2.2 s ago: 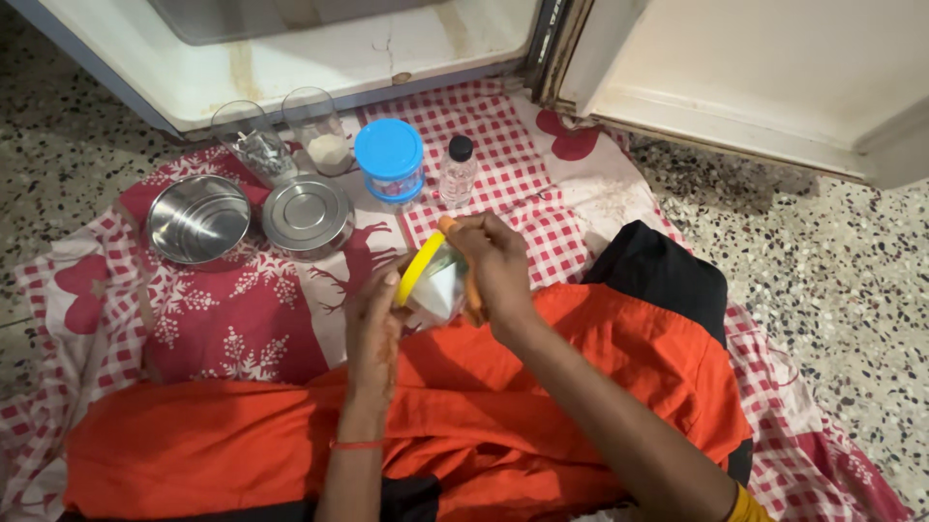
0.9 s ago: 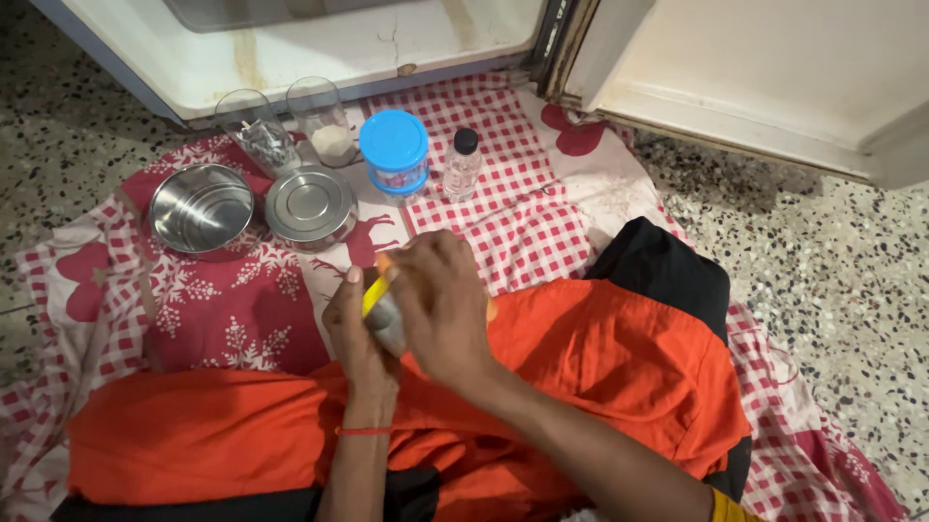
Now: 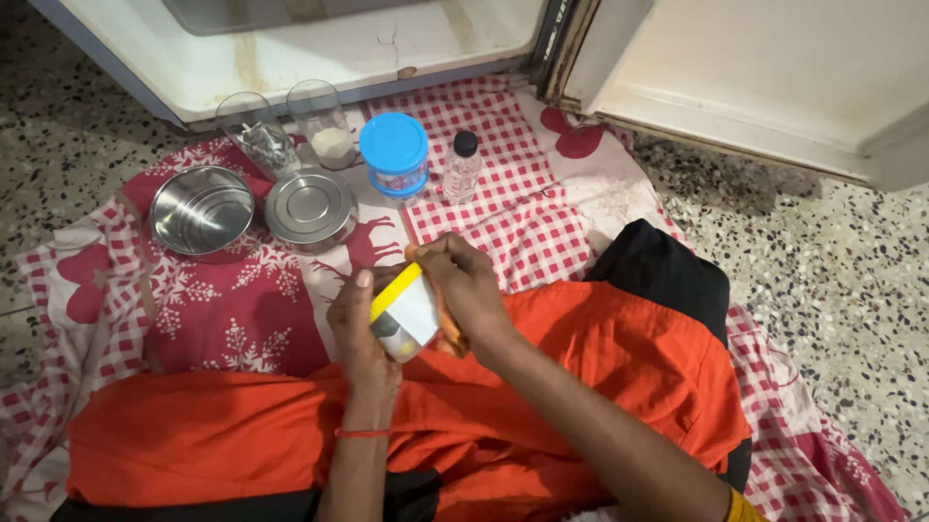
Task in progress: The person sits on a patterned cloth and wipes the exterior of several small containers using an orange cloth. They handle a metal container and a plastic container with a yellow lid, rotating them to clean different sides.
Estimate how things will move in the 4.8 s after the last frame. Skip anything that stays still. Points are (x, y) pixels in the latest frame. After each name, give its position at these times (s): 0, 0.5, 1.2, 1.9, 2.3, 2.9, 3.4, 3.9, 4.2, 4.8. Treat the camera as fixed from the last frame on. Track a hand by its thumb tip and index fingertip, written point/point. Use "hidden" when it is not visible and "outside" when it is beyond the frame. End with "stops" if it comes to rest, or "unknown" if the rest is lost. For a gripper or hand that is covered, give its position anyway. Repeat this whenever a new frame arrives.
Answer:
small plastic container with yellow lid: (405, 310) (386, 303) (424, 291) (411, 299) (403, 302) (394, 292) (426, 304) (400, 305) (403, 316) (380, 314)
orange cloth: (447, 322) (450, 289) (456, 274) (431, 271) (435, 274) (456, 280) (473, 311) (497, 284) (443, 332) (477, 282)
left hand: (364, 281)/(389, 282) (350, 271)/(374, 284) (422, 283)/(426, 263) (378, 268)/(406, 286) (366, 278)/(395, 267) (350, 273)/(403, 278) (408, 297)/(405, 276) (382, 274)/(412, 275) (354, 274)/(389, 276) (356, 277)/(380, 280)
right hand: (417, 247)/(415, 261) (378, 327)/(376, 297) (445, 251)/(443, 242) (422, 262)/(425, 251) (417, 256)/(421, 253) (373, 326)/(375, 300) (448, 248)/(430, 257) (409, 294)/(409, 275) (402, 257)/(407, 257) (380, 310)/(382, 288)

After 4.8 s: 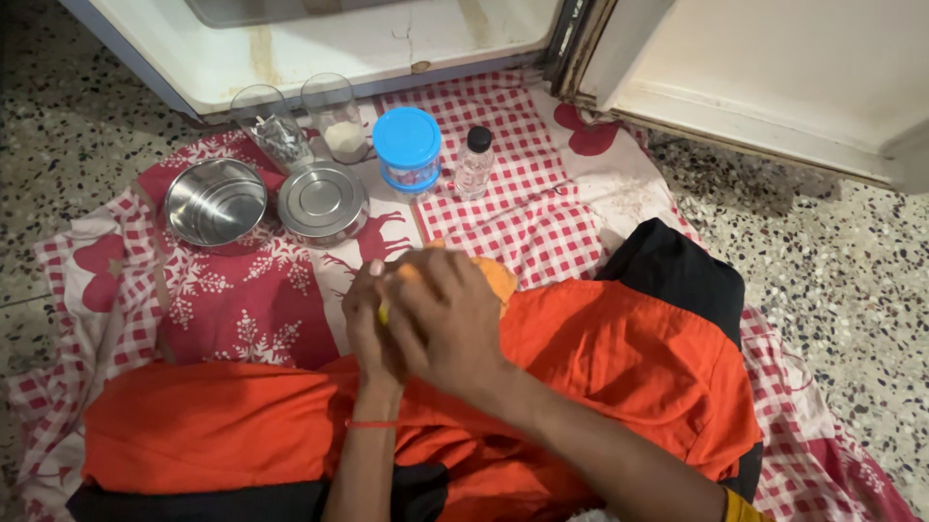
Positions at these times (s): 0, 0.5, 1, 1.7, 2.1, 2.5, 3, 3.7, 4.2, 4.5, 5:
small plastic container with yellow lid: (390, 310) (387, 308) (412, 306) (399, 315) (397, 316) (395, 317) (400, 313) (406, 307) (399, 308) (409, 309) (397, 310)
orange cloth: (488, 280) (490, 287) (456, 321) (456, 303) (456, 290) (494, 297) (459, 293) (447, 331) (496, 291) (505, 299) (485, 294)
left hand: (366, 274)/(390, 277) (363, 268)/(385, 278) (376, 266)/(389, 269) (362, 283)/(386, 266) (358, 279)/(384, 277) (360, 282)/(379, 271) (360, 286)/(385, 292) (329, 282)/(389, 271) (366, 280)/(393, 271) (379, 262)/(403, 285) (346, 277)/(383, 267)
right hand: (391, 306)/(393, 285) (393, 301)/(395, 280) (413, 248)/(412, 253) (396, 255)/(404, 255) (362, 336)/(364, 298) (395, 262)/(399, 255) (364, 344)/(355, 307) (417, 242)/(420, 248) (400, 258)/(403, 252) (411, 260)/(419, 249) (400, 252)/(404, 254)

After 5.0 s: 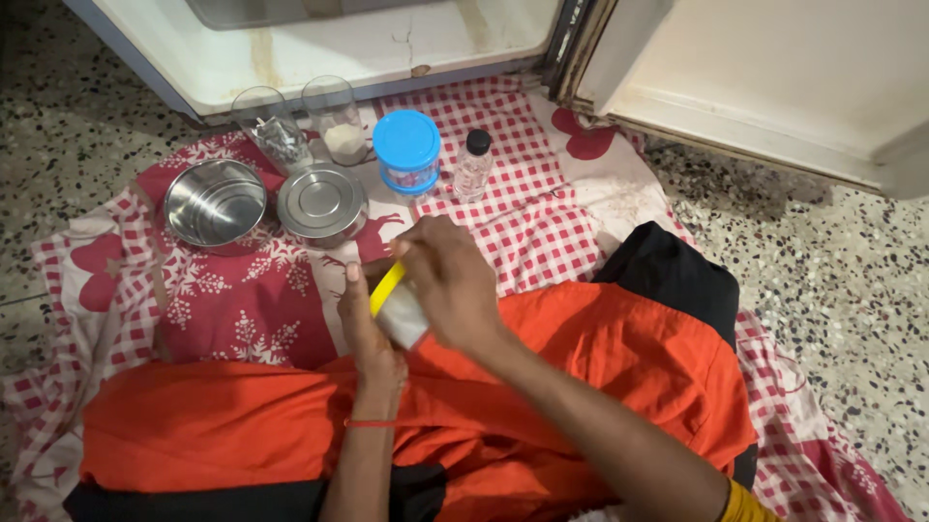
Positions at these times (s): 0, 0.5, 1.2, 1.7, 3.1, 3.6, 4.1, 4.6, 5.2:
small plastic container with yellow lid: (399, 306) (410, 301) (425, 293) (406, 304) (391, 307) (430, 284) (378, 295) (391, 297) (408, 307)
orange cloth: (486, 289) (463, 283) (462, 305) (447, 324) (492, 306) (473, 305) (486, 287) (497, 296) (453, 324)
left hand: (349, 273)/(385, 264) (345, 276)/(388, 290) (395, 270)/(405, 271) (366, 278)/(392, 272) (365, 282)/(389, 282) (376, 256)/(393, 294) (353, 264)/(388, 287) (364, 271)/(398, 279) (358, 277)/(395, 274)
right hand: (403, 248)/(406, 250) (366, 325)/(363, 286) (445, 227)/(435, 239) (420, 242)/(419, 252) (395, 268)/(400, 256) (456, 233)/(440, 243) (384, 279)/(389, 255) (396, 282)/(405, 256) (435, 244)/(425, 256)

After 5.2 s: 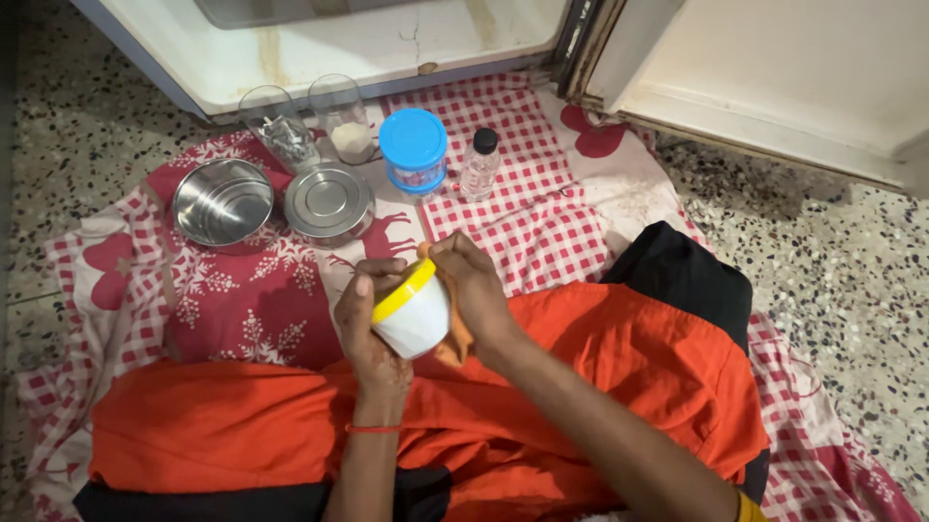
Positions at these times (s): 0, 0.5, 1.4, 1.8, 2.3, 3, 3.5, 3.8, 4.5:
small plastic container with yellow lid: (411, 310) hidden hidden (416, 301) (411, 307) (399, 310) (390, 311) (387, 306) (394, 311)
orange cloth: (456, 328) (510, 291) (472, 276) (466, 281) (471, 324) (461, 275) (491, 289) (479, 276) (493, 294)
left hand: (360, 281)/(397, 277) (392, 261)/(412, 283) (357, 276)/(395, 275) (354, 272)/(393, 266) (350, 283)/(396, 278) (352, 277)/(389, 279) (351, 269)/(386, 274) (352, 268)/(386, 284) (369, 280)/(395, 287)
right hand: (438, 246)/(428, 258) (410, 275)/(415, 255) (394, 320)/(388, 292) (475, 227)/(464, 233) (428, 250)/(424, 265) (383, 306)/(389, 278) (395, 283)/(399, 266) (391, 282)/(396, 271) (399, 285)/(403, 269)

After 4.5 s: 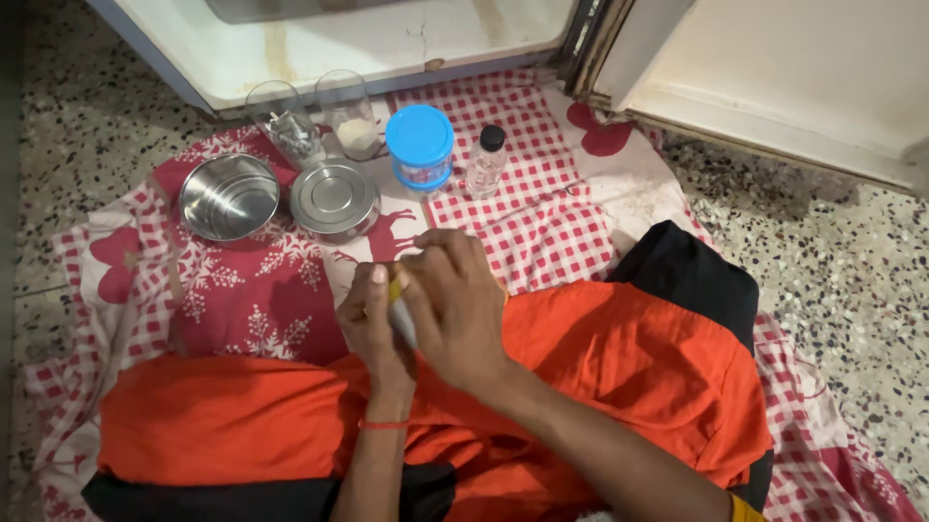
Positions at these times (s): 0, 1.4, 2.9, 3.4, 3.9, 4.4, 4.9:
small plastic container with yellow lid: (402, 309) hidden (410, 302) (423, 309) (394, 305) (432, 291) (407, 307)
orange cloth: (502, 294) (501, 288) (442, 303) (467, 314) (395, 264) (478, 307) (505, 305)
left hand: (377, 278)/(402, 286) (379, 266)/(403, 301) (370, 270)/(396, 288) (381, 277)/(407, 280) (367, 267)/(394, 285) (421, 271)/(417, 266) (391, 267)/(406, 280)
right hand: (409, 284)/(412, 268) (401, 289)/(401, 265) (446, 246)/(439, 236) (437, 233)/(433, 238) (400, 281)/(407, 265) (459, 232)/(447, 252) (415, 271)/(421, 259)

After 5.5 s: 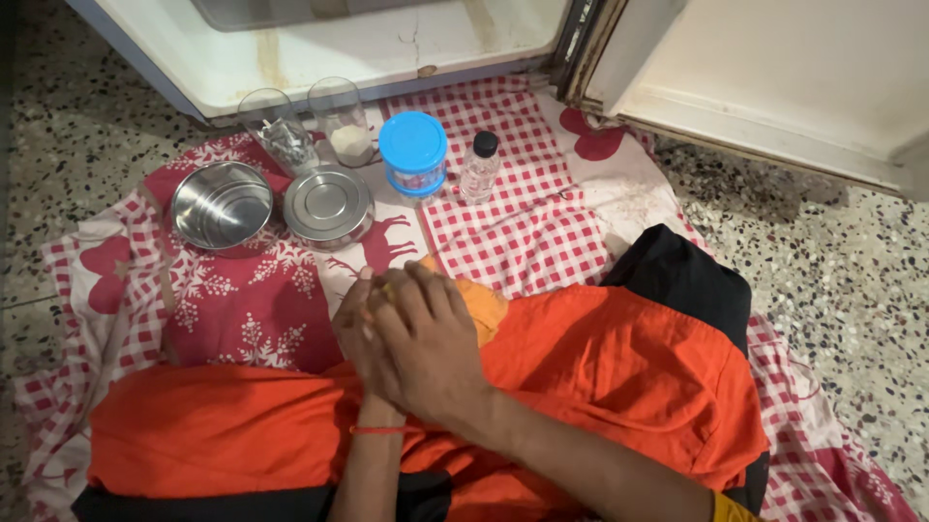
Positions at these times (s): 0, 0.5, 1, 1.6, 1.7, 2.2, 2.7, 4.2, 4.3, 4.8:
small plastic container with yellow lid: (405, 315) (405, 318) (428, 298) (405, 293) (404, 296) (409, 302) (413, 303) (404, 307) (398, 311) (408, 305)
orange cloth: (473, 304) (436, 324) (461, 320) (464, 299) (476, 297) (470, 295) (475, 294) (422, 265) (416, 267) (472, 275)
left hand: (367, 286)/(389, 292) (373, 281)/(397, 280) (388, 269)/(413, 277) (378, 269)/(399, 274) (381, 269)/(400, 277) (376, 263)/(393, 281) (369, 270)/(396, 274) (357, 280)/(387, 281) (360, 277)/(390, 279) (340, 276)/(382, 281)
right hand: (375, 327)/(380, 290) (430, 258)/(429, 271) (454, 235)/(443, 254) (406, 305)/(417, 273) (401, 310)/(410, 284) (446, 265)/(455, 249) (451, 267)/(459, 249) (434, 253)/(432, 227) (416, 266)/(423, 241) (498, 220)/(488, 229)

